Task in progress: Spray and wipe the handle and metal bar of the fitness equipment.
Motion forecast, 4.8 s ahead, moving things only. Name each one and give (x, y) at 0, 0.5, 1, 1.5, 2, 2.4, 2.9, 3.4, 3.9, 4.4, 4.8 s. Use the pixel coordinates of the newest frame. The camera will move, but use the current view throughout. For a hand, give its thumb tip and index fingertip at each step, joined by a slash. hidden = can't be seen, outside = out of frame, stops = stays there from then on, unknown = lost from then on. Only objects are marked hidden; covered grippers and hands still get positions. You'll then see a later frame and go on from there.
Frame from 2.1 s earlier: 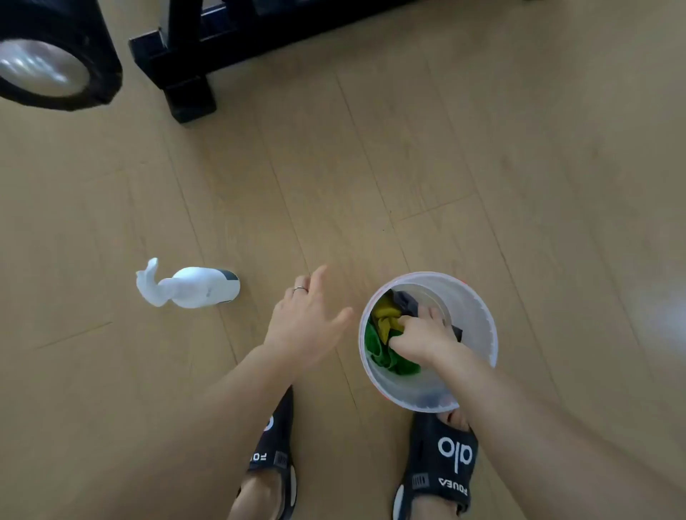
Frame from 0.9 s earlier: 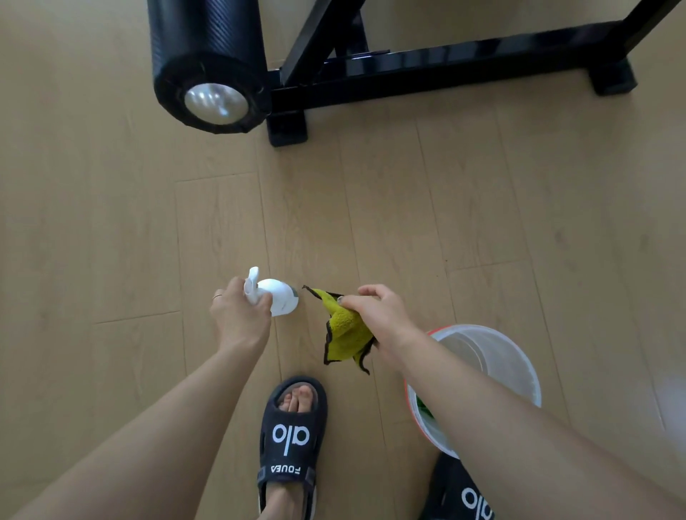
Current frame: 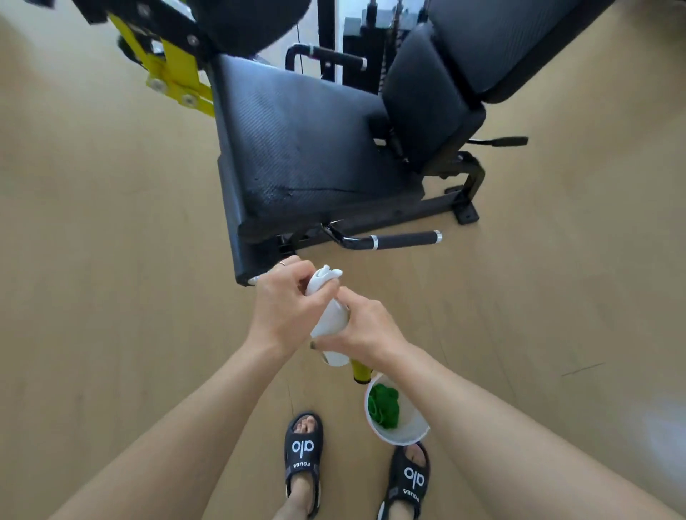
yellow and dark gray rag: (360, 369) (390, 329) (181, 245) outside outside outside outside outside outside outside outside
white spray bottle: (330, 317) (336, 281) (109, 191) outside outside outside outside outside outside outside outside
left hand: (334, 279)/(312, 303) (356, 157)/(365, 182) outside unknown
right hand: (311, 342)/(320, 300) (306, 304)/(321, 239) outside/(80, 106) outside outside outside outside outside outside outside outside

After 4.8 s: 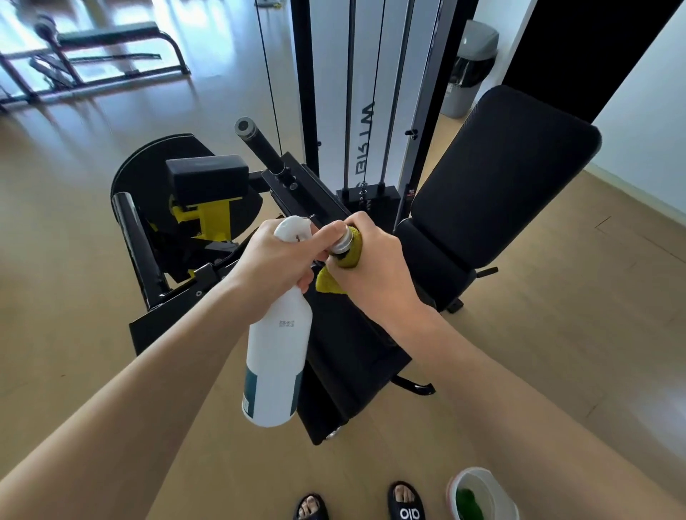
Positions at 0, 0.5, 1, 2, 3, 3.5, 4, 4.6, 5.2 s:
yellow and dark gray rag: (343, 261) (368, 297) (409, 262) (336, 311) (284, 246) (282, 195) (271, 174) (254, 152) (257, 150)
white spray bottle: (279, 336) (277, 336) (276, 337) (269, 333) (205, 287) (187, 248) (163, 222) (183, 181) (182, 163)
left hand: (339, 217)/(322, 246) (340, 219)/(318, 254) (339, 220)/(321, 256) (335, 219)/(318, 252) (250, 193)/(239, 202) (227, 169)/(224, 170) (210, 146)/(201, 149) (242, 109)/(221, 118) (242, 108)/(225, 120)
right hand: (331, 257)/(341, 237) (360, 295)/(373, 271) (417, 266)/(428, 233) (351, 327)/(342, 298) (289, 243)/(286, 231) (281, 183)/(291, 179) (265, 162)/(281, 159) (238, 163)/(249, 120) (250, 139)/(262, 140)

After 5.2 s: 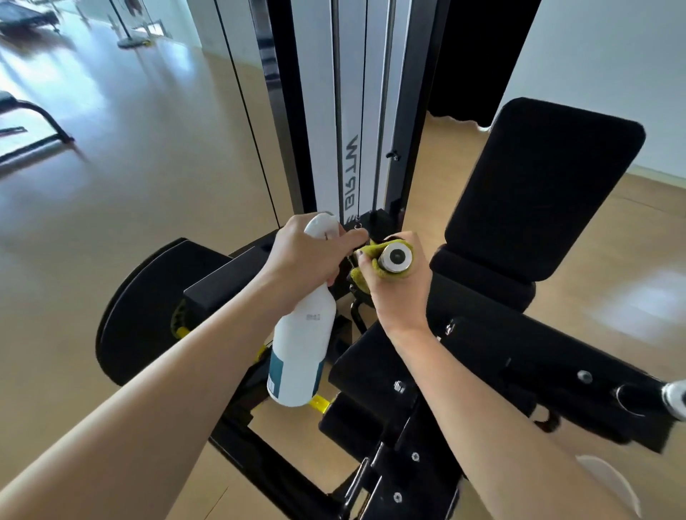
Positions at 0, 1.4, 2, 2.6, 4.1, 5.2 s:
yellow and dark gray rag: (377, 266) (400, 289) (427, 317) (445, 310) (371, 317) (393, 348)
white spray bottle: (303, 326) (318, 336) (330, 357) (335, 382) (251, 373) (261, 429)
left hand: (364, 226)/(342, 246) (378, 238)/(359, 264) (373, 263)/(370, 277) (391, 289)/(384, 300) (294, 281)/(289, 285) (307, 308)/(287, 290)
right hand: (360, 253)/(381, 252) (392, 279)/(391, 259) (424, 320)/(422, 300) (452, 316)/(452, 287) (381, 310)/(377, 299) (407, 320)/(395, 317)

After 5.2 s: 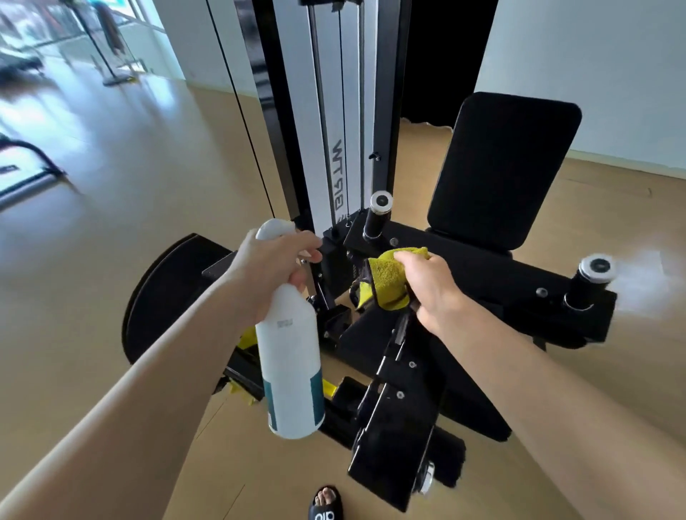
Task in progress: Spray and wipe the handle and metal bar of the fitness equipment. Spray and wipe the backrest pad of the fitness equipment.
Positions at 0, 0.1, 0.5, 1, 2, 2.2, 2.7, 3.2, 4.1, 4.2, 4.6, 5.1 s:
yellow and dark gray rag: (387, 280) (406, 286) (467, 337) (522, 413) (608, 430) (584, 415) (580, 389) (631, 341) (599, 276) (596, 272) (570, 245) (543, 201)
white spray bottle: (288, 343) (310, 372) (424, 504) outside outside (552, 510) (544, 481) (621, 434) (624, 353) (623, 345) (597, 281) (561, 196)
left hand: (318, 241)/(299, 238) (355, 267)/(337, 266) (477, 375)/(454, 370) (498, 428)/(494, 434) (542, 412)/(515, 407) (536, 400)/(509, 397) (532, 380)/(509, 378) (591, 354)/(568, 354) (572, 299)/(582, 309) (570, 293)/(581, 303) (555, 235)/(559, 246) (536, 156)/(541, 161)
right hand: (396, 255)/(386, 256) (417, 259)/(403, 260) (472, 309)/(452, 313) (530, 392)/(518, 390) (617, 430)/(589, 424) (589, 403)/(568, 396) (586, 374)/(568, 368) (636, 334)/(618, 331) (601, 268)/(587, 270) (595, 265)/(587, 263) (570, 238)/(558, 239) (540, 197)/(531, 199)

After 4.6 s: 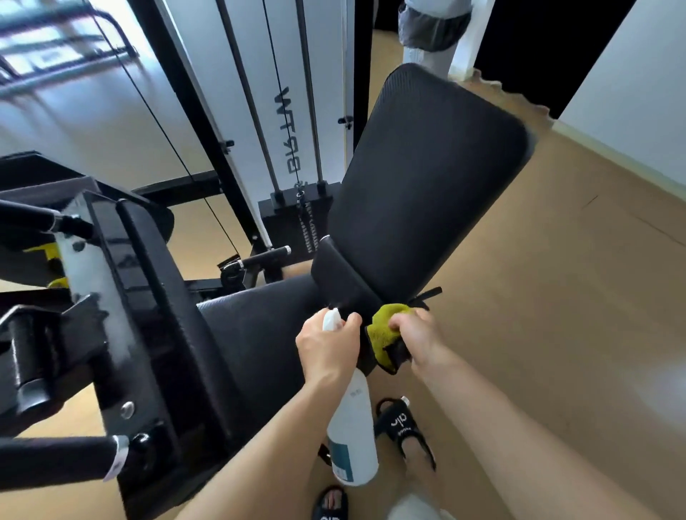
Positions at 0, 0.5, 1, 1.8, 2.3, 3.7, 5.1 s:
yellow and dark gray rag: (389, 335) (404, 258) (434, 183) (473, 177) (459, 110) (434, 113) (416, 69)
white spray bottle: (349, 407) (382, 264) (386, 238) (390, 268) (371, 243) (373, 214) (393, 194)
left hand: (351, 315)/(346, 333) (399, 188)/(390, 200) (417, 164)/(399, 170) (419, 195)/(402, 208) (389, 175)/(379, 189) (395, 152)/(390, 158) (409, 133)/(402, 144)
right hand: (392, 326)/(383, 319) (400, 249)/(393, 247) (440, 173)/(432, 168) (477, 169)/(478, 150) (442, 148)/(430, 125) (426, 136)/(404, 115) (410, 82)/(418, 57)

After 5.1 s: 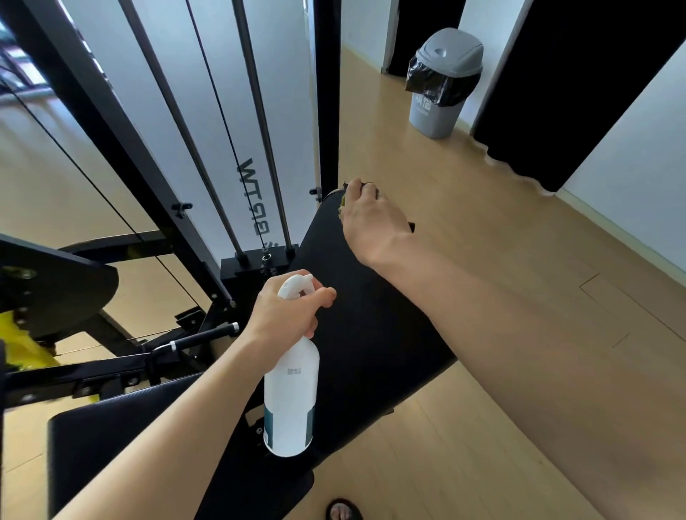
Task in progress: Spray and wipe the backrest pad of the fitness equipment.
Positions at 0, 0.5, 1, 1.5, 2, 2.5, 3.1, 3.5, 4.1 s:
yellow and dark gray rag: (359, 198) (433, 298) (389, 240) (362, 274) (329, 324) (333, 234) (358, 332) (400, 327) (410, 327)
white spray bottle: (292, 377) (310, 397) (278, 425) (260, 425) (228, 430) (218, 435) (256, 449) (261, 482) (248, 519)
left hand: (329, 291)/(319, 304) (349, 305)/(339, 319) (313, 327)/(302, 341) (290, 329)/(277, 346) (256, 334)/(246, 349) (246, 341)/(235, 357) (297, 352)/(287, 367) (306, 382)/(293, 395) (306, 416)/(293, 434)
right hand: (350, 213)/(364, 183) (431, 328)/(443, 282) (385, 253)/(398, 218) (344, 307)/(327, 274) (318, 358)/(304, 325) (305, 258)/(294, 230) (348, 367)/(328, 332) (388, 370)/(378, 325) (415, 362)/(401, 323)

